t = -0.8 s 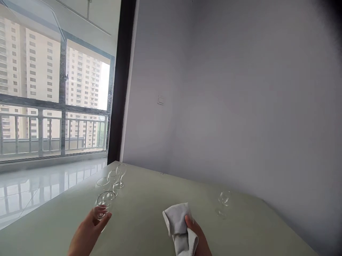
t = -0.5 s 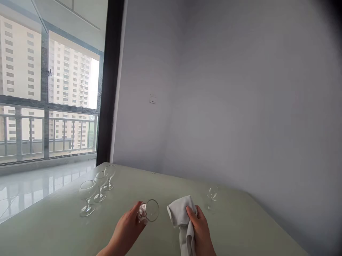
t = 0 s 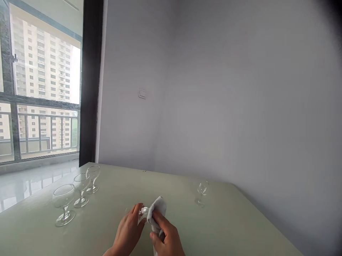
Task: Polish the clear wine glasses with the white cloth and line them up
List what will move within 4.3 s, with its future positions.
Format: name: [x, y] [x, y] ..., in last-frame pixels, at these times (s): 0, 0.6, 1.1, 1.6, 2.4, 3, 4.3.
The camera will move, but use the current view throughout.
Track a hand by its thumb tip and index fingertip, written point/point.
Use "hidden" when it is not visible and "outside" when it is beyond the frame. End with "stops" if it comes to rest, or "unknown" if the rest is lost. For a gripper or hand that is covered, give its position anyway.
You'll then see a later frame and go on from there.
white cloth: [157, 215] [164, 240] [159, 228] [160, 232] [163, 224] [164, 254] [170, 222]
clear wine glass: [148, 213] [153, 219] [152, 220] [152, 226] [154, 218] [150, 252] [157, 233]
left hand: [140, 219]/[145, 210] [140, 215]/[151, 206] [145, 226]/[152, 217] [146, 233]/[147, 228] [146, 220]/[151, 214] outside [152, 240]/[148, 246]
right hand: [155, 235]/[151, 211] [157, 227]/[151, 224] [154, 237]/[153, 226] [160, 247]/[159, 224] [162, 226]/[160, 222] outside [164, 224]/[163, 218]

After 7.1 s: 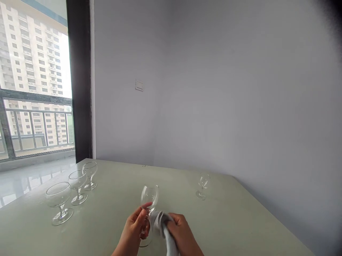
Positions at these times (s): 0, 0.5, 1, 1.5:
white cloth: [166, 228] [155, 230] [157, 225] [167, 212]
clear wine glass: [149, 205] [154, 206] [150, 204] [136, 197]
left hand: [144, 207]/[151, 204] [152, 217]/[157, 209] [153, 214]/[157, 210] [141, 201]/[142, 202]
right hand: [163, 221]/[167, 229] [145, 230]/[145, 225] [149, 231]/[152, 221] [167, 219]/[162, 214]

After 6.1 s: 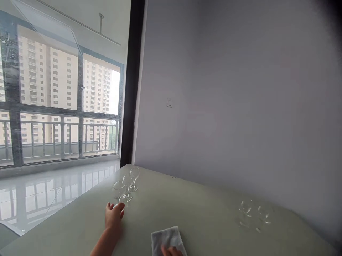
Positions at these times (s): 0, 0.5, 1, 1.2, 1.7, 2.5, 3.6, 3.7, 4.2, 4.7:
white cloth: hidden [181, 237] [207, 232] [210, 236] [208, 230] [191, 231] [190, 235] [192, 237] [198, 234] [199, 236]
clear wine glass: [118, 193] [143, 196] [177, 204] [170, 203] [174, 207] [183, 220] [189, 225] [189, 224] [193, 225] [193, 225]
left hand: [122, 198]/[112, 198] [146, 200]/[145, 202] [175, 205]/[174, 212] [169, 205]/[168, 215] [171, 207]/[170, 217] [175, 218]/[176, 222] [180, 223]/[185, 219] [181, 222]/[185, 219] [183, 228]/[186, 222] [184, 231]/[186, 225]

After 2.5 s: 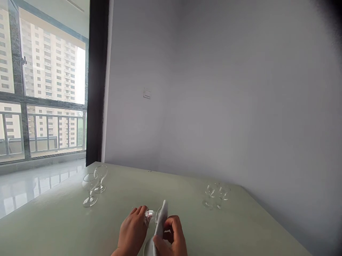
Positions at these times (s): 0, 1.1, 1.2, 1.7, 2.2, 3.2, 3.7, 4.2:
white cloth: [160, 226] [159, 229] [161, 232] [167, 227] [167, 229] [163, 235] [162, 233] [169, 234]
clear wine glass: [153, 215] [159, 219] [159, 219] [162, 219] [162, 220] [159, 227] [160, 221] [155, 237]
left hand: [146, 215]/[147, 219] [150, 219]/[156, 214] [151, 218]/[156, 214] [153, 225]/[156, 217] [154, 226]/[156, 220] [154, 233]/[150, 235] [152, 225]/[156, 219] [152, 238]/[146, 254]
right hand: [157, 233]/[163, 229] [154, 234]/[154, 233] [162, 227]/[159, 228] [167, 226]/[166, 229] [165, 228]/[166, 231] [161, 251]/[161, 232] [161, 244]/[160, 236] [172, 248]/[165, 242]

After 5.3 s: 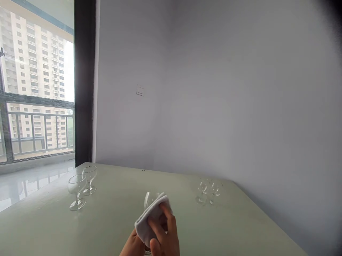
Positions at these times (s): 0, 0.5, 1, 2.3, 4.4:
white cloth: [151, 217] [173, 215] [163, 226] [144, 231] [155, 230]
clear wine glass: [151, 203] [160, 219] [159, 220] [156, 210] [140, 215]
left hand: [153, 226]/[157, 233] [154, 231]/[160, 255] [152, 230]/outside [136, 217]/[146, 223] [149, 223]/[150, 222]
right hand: [152, 242]/[149, 217] [174, 212]/[163, 205] [169, 214]/[162, 234] [146, 245]/[136, 237] [161, 223]/[156, 228]

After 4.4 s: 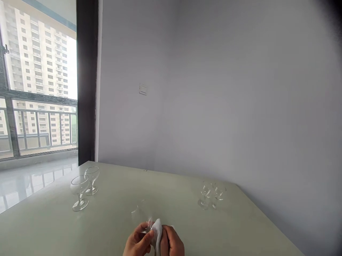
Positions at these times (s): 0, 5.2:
white cloth: [157, 235] [157, 247]
clear wine glass: [142, 218] [232, 202]
clear wine glass: [80, 193] [101, 194]
left hand: [151, 228]/[153, 225] [115, 190]/[114, 192]
right hand: [163, 228]/[158, 232] [167, 234]/[167, 237]

